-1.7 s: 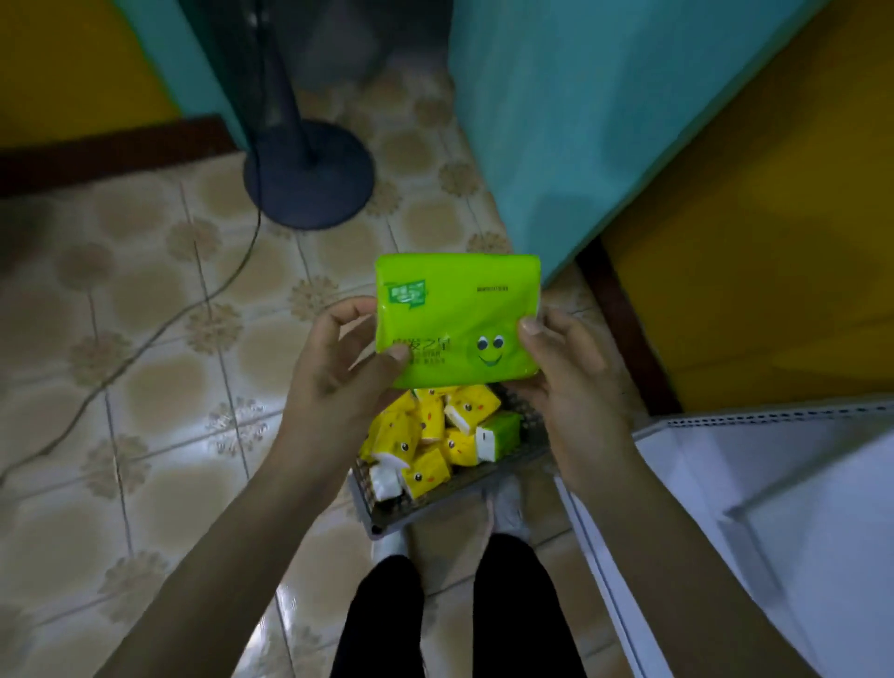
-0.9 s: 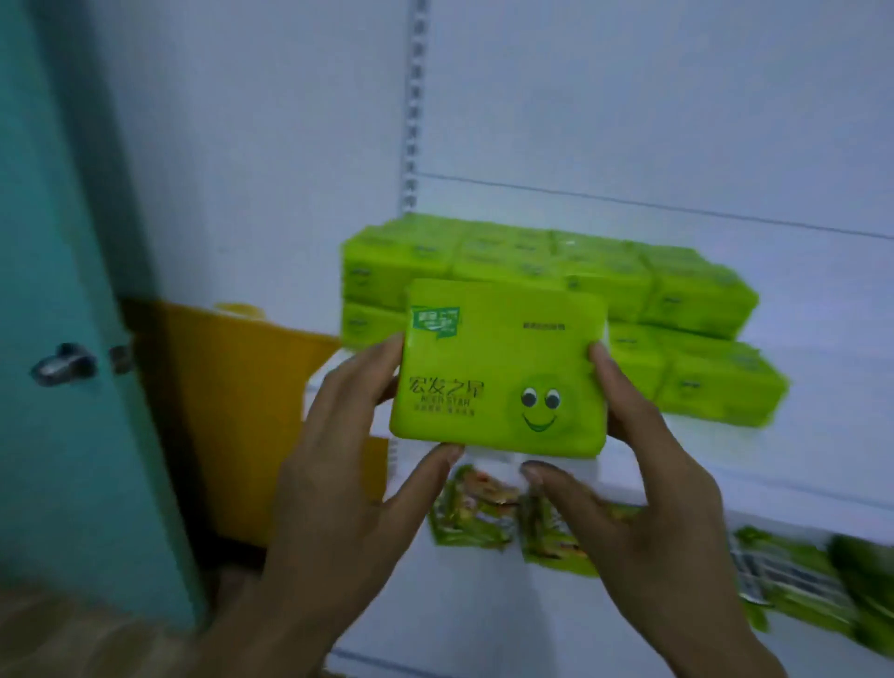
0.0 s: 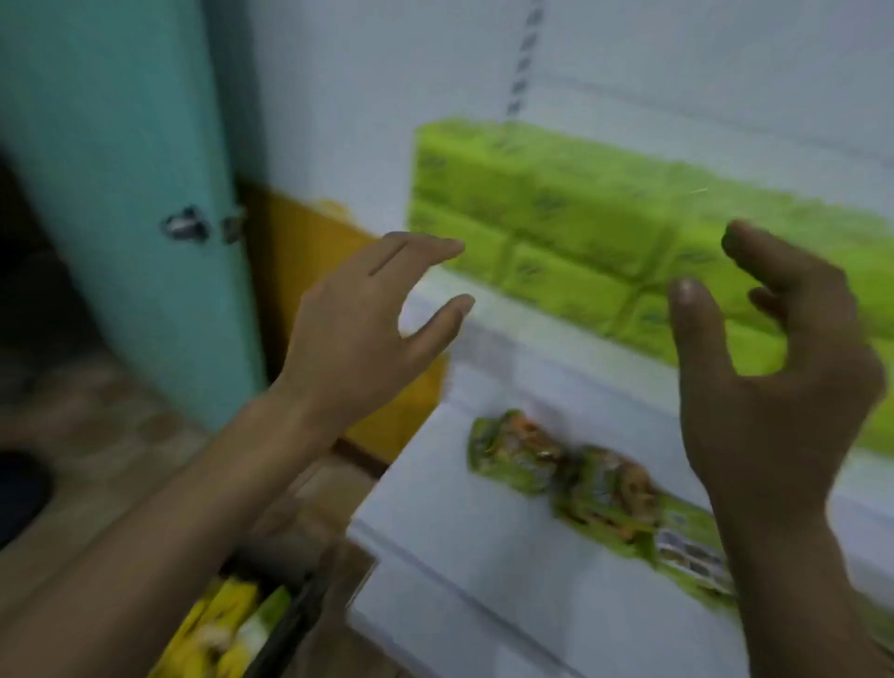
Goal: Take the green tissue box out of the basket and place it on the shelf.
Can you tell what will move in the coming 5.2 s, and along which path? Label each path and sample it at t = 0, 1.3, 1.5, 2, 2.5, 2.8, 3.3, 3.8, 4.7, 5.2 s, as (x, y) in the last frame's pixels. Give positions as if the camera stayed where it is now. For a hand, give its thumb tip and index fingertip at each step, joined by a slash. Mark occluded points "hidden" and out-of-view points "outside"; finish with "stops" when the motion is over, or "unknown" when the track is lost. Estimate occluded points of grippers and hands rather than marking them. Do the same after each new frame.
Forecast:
green smiley tissue pack: (263, 625) (262, 603) (216, 601) (23, 496) (202, 352) (893, 328) outside outside hidden hidden
left hand: (468, 293)/(461, 244) (241, 605)/(250, 615) (190, 623)/(210, 628) outside/(10, 522) (180, 403)/(177, 366) (722, 419)/(679, 313) outside outside (189, 433)/(148, 366) outside
right hand: (689, 280)/(719, 240) (269, 578)/(278, 580) (225, 568)/(235, 582) (110, 505)/(102, 468) (350, 406)/(322, 401) outside outside outside (305, 391)/(310, 361) (75, 645)/(80, 636)

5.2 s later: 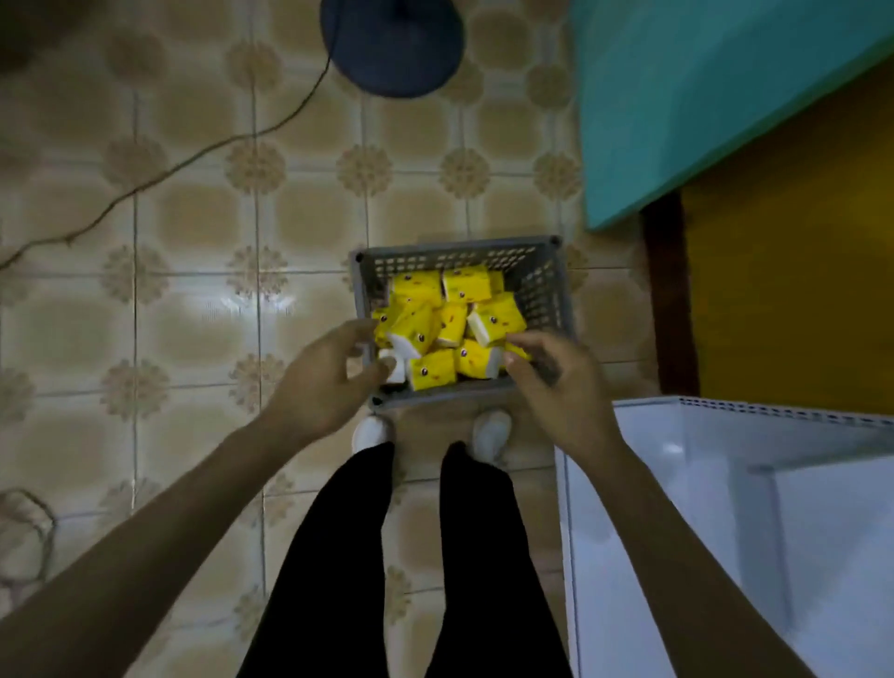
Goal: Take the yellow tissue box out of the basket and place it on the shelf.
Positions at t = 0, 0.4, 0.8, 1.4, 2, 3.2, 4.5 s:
yellow winking tissue pack: (496, 317) (496, 317) (496, 311) (764, 273) hidden hidden hidden
left hand: (398, 359)/(385, 326) (463, 347)/(450, 349) (495, 305)/(477, 308) (735, 230)/(726, 127) unknown
right hand: (502, 351)/(501, 337) (512, 320)/(518, 319) (503, 299)/(508, 305) (865, 277)/outside unknown

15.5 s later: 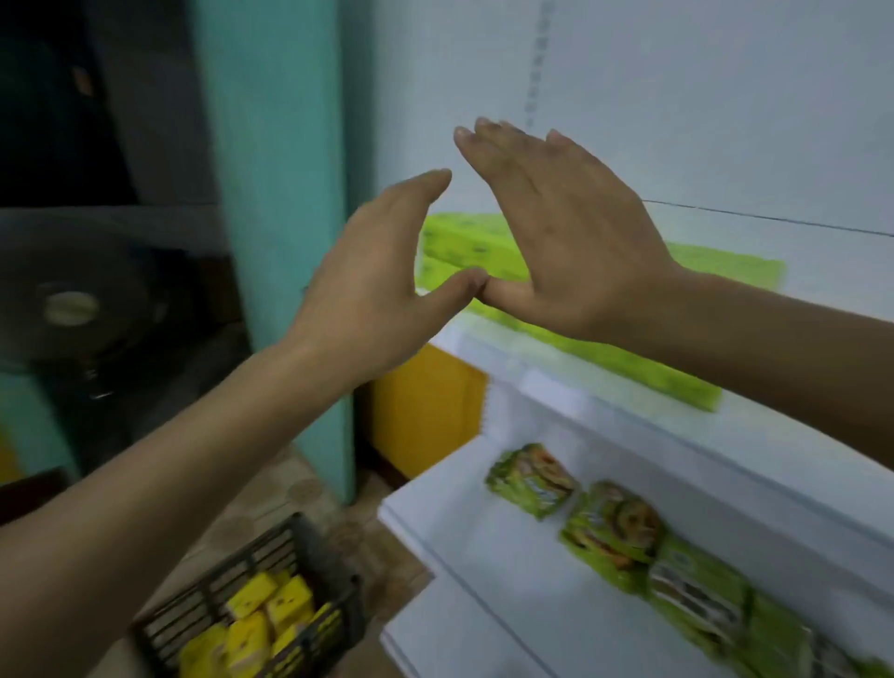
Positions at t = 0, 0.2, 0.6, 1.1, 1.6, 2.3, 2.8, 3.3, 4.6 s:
yellow winking tissue pack: hidden hidden (293, 641) (293, 641) (289, 644) (200, 513) (212, 420) outside outside
left hand: (488, 266)/(446, 157) (233, 296)/(186, 213) (131, 439)/(89, 423) (205, 576)/(190, 596) (269, 640)/(271, 647) (187, 493)/(208, 503) (182, 393)/(218, 376) outside/(469, 665) outside
right hand: (460, 265)/(473, 132) (240, 310)/(248, 193) (184, 439)/(201, 383) (231, 567)/(270, 557) (276, 647)/(303, 622) (199, 508)/(196, 501) (205, 411)/(260, 393) outside outside

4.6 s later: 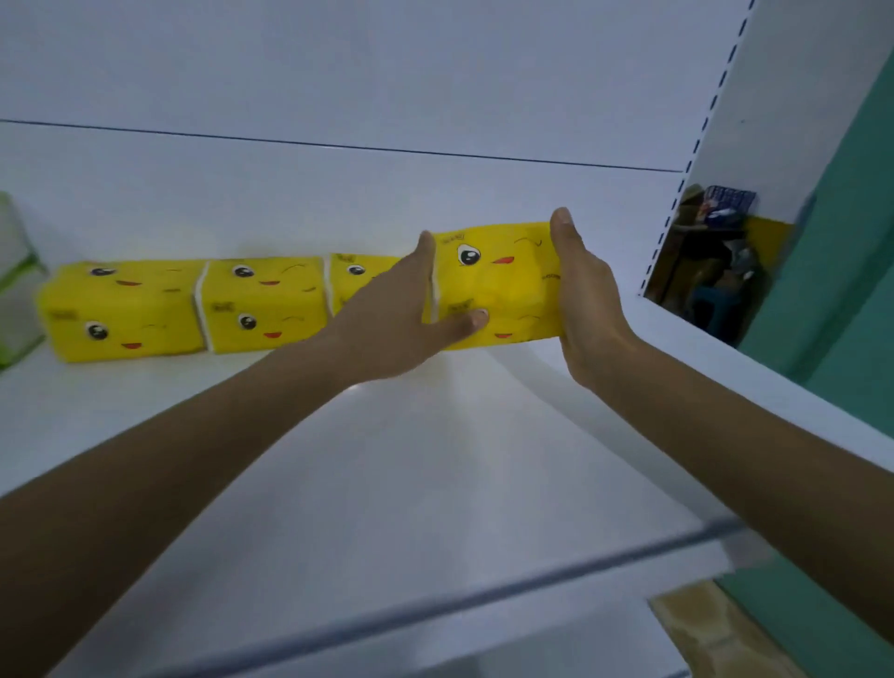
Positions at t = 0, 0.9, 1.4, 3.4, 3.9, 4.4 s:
yellow winking tissue pack: (497, 284) (465, 300) stops
left hand: (488, 308)/(428, 222) (362, 314)/(332, 244) unknown
right hand: (557, 207)/(531, 237) (479, 245)/(492, 222) unknown

